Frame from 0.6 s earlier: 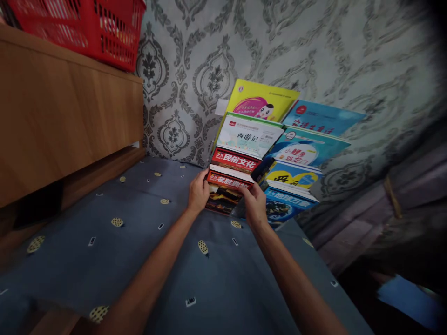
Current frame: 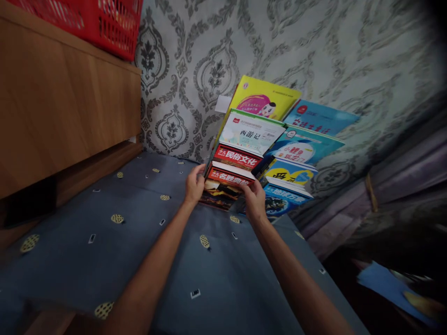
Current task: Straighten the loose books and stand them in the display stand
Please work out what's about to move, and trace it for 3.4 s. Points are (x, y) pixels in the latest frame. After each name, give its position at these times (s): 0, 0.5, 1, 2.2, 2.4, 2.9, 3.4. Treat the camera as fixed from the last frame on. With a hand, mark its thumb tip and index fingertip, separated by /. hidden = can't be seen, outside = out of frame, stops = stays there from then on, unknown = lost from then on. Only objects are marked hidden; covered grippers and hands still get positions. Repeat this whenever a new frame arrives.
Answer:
left hand: (200, 177)/(206, 165) (195, 179)/(202, 179) (196, 186)/(205, 185) (199, 187)/(203, 186) (203, 187)/(205, 180) (202, 184)/(204, 171) (141, 201)/(145, 194)
right hand: (240, 182)/(243, 174) (232, 205)/(235, 194) (230, 206)/(232, 197) (235, 207)/(231, 199) (236, 203)/(236, 190) (241, 201)/(245, 184) (225, 242)/(220, 231)

